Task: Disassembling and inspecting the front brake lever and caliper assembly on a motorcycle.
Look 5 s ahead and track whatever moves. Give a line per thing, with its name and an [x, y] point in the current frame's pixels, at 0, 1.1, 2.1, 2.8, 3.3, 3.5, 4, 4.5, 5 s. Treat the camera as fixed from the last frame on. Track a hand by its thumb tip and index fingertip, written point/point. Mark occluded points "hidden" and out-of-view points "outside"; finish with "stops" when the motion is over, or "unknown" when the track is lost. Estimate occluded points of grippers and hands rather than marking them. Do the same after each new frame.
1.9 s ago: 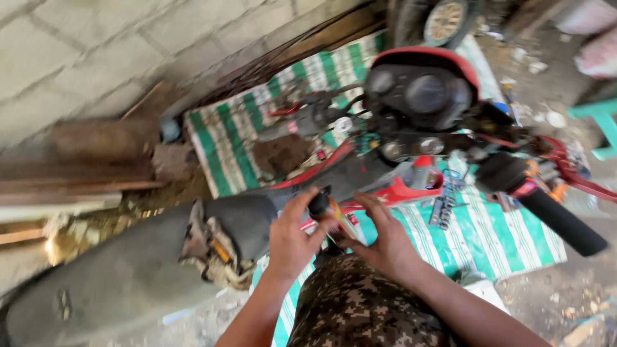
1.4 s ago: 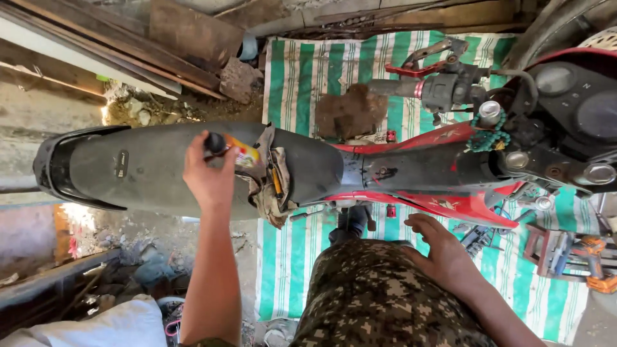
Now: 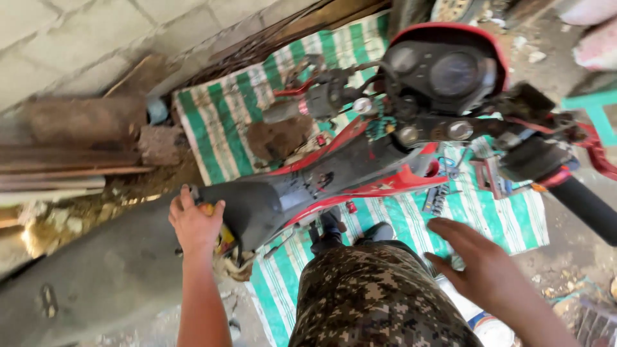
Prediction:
red front brake lever: [598, 154] [593, 159] [563, 197] [550, 210] [536, 212] [535, 212] [560, 204] [558, 207] [542, 211]
motorcycle handlebar with gauges and red cowl: [439, 114] [423, 108] [421, 108] [421, 113] stops
left hand: [221, 203]/[184, 188] [286, 48]/[287, 59] [302, 27]/[298, 30] [303, 21]/[301, 24] stops
right hand: [428, 262]/[425, 227] [534, 203]/[613, 170] [515, 225]/[566, 209] [512, 226]/[551, 221] [514, 229]/[534, 226] [514, 230]/[534, 226] [507, 226]/[562, 213] [504, 226]/[563, 218] [503, 231]/[543, 226]

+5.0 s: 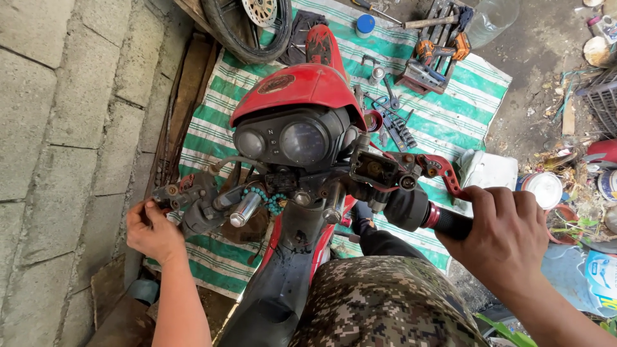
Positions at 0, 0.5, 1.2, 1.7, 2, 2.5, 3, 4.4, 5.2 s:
red front brake lever: [452, 183] [451, 188] [456, 179] [452, 185] [448, 190] [457, 177] [450, 185] [453, 211] [449, 211]
left hand: [145, 204]/[147, 203] [145, 203]/[147, 202] [144, 204]/[148, 200] [144, 203]/[147, 199] [144, 203]/[147, 200] [144, 204]/[147, 200] [143, 203]/[148, 199] [131, 174]/[134, 173] [121, 175]/[132, 176]
right hand: [442, 223]/[465, 196] [441, 218]/[462, 202] [441, 224]/[468, 187] [442, 216]/[465, 196] [447, 213]/[462, 207] [435, 222]/[470, 180] [445, 216]/[463, 197] [426, 251]/[465, 213] [427, 246]/[461, 218]

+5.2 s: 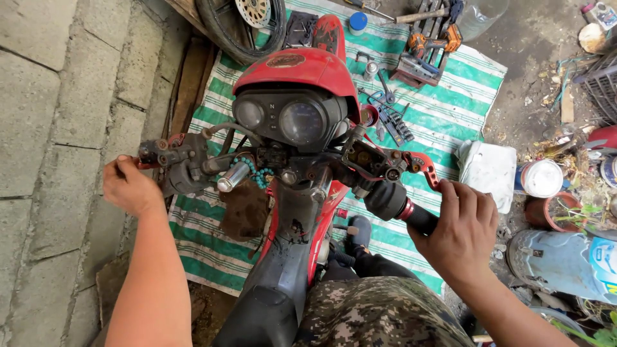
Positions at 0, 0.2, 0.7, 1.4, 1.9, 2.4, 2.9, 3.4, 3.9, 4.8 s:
right hand: [413, 214]/[443, 182] [417, 212]/[438, 189] [408, 211]/[445, 177] [408, 213]/[440, 187] [412, 214]/[435, 199] [410, 218]/[442, 187] [408, 218]/[431, 197] [417, 214]/[430, 196] [409, 223]/[430, 185] [411, 213]/[434, 191]

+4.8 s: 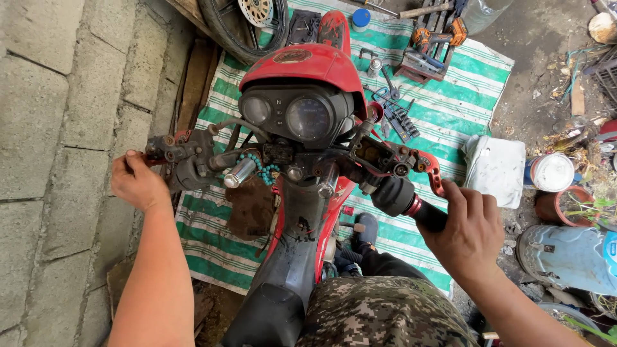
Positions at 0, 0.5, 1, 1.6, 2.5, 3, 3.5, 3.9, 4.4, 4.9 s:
red front brake lever: [436, 180] [440, 169] [437, 177] [433, 179] [428, 180] [439, 171] [442, 172] [436, 174] [450, 181] [443, 186]
motorcycle handlebar with gauges and red cowl: [291, 151] [291, 152] [291, 152] [293, 151] [283, 154] [277, 151] [282, 152] [285, 152] [317, 144] [303, 152]
left hand: [127, 153]/[137, 157] [126, 153]/[136, 158] [125, 152]/[136, 157] [127, 152]/[139, 154] [115, 152]/[116, 149] [117, 153]/[125, 158] [116, 155]/[108, 147] [116, 149]/[129, 159] [234, 231]/[238, 237] [434, 219]/[441, 188]
right hand: [420, 207]/[444, 184] [418, 214]/[448, 177] [420, 209]/[448, 182] [428, 206]/[442, 187] [417, 217]/[440, 189] [430, 205]/[444, 181] [420, 213]/[443, 177] [429, 207]/[441, 187] [419, 228]/[449, 193] [427, 247]/[455, 199]

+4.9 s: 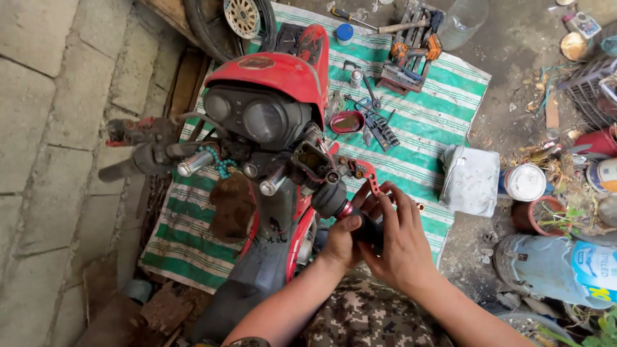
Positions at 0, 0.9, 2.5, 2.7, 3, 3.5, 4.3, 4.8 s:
red front brake lever: [373, 183] [380, 189] hidden [336, 248] [364, 193] [385, 188] [392, 183] [396, 184]
metal brake caliper on hose: [326, 143] [326, 143] [348, 136] [390, 117] [434, 76] [413, 87] [403, 95] [416, 113]
motorcycle handlebar with gauges and red cowl: [246, 149] [279, 138] hidden [215, 200] [250, 144] [257, 152] [265, 140] [264, 144]
right hand: [360, 240]/[379, 194] [401, 172]/[397, 175] [354, 134]/[347, 135] [378, 122]/[377, 120] [417, 88]/[413, 84] [430, 89]/[398, 94] [436, 77]/[389, 107] [428, 80]/[399, 105]

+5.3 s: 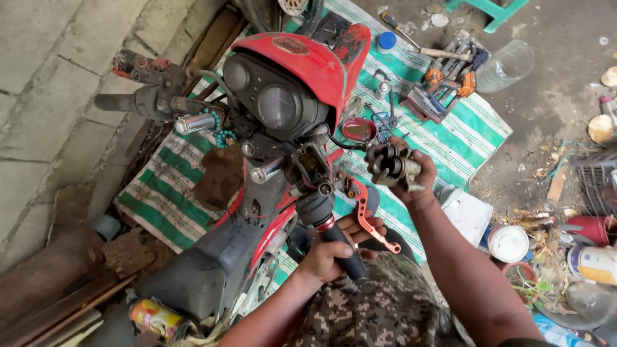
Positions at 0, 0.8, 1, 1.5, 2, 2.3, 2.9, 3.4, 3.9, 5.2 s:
red front brake lever: [363, 218] [357, 223] [359, 221] [358, 219] [357, 221] [350, 226] [345, 227] [358, 222] stops
metal brake caliper on hose: [393, 166] [387, 177] [385, 176] [390, 177] [389, 177] [389, 177] [389, 177] [388, 176] [389, 175] [402, 183]
left hand: [352, 253]/[371, 216] [343, 258]/[366, 219] [344, 258]/[367, 217] [343, 256]/[366, 218] [347, 254]/[365, 223] [350, 252]/[356, 230] [350, 254]/[354, 233] [349, 255]/[365, 226] stops
right hand: [416, 154]/[391, 142] [411, 161]/[389, 150] [410, 163]/[386, 146] [415, 165]/[389, 149] [413, 166]/[388, 151] [412, 165]/[388, 151] [411, 165]/[388, 152] [411, 164]/[387, 150] [411, 163]/[388, 149] [428, 173]/[394, 153]

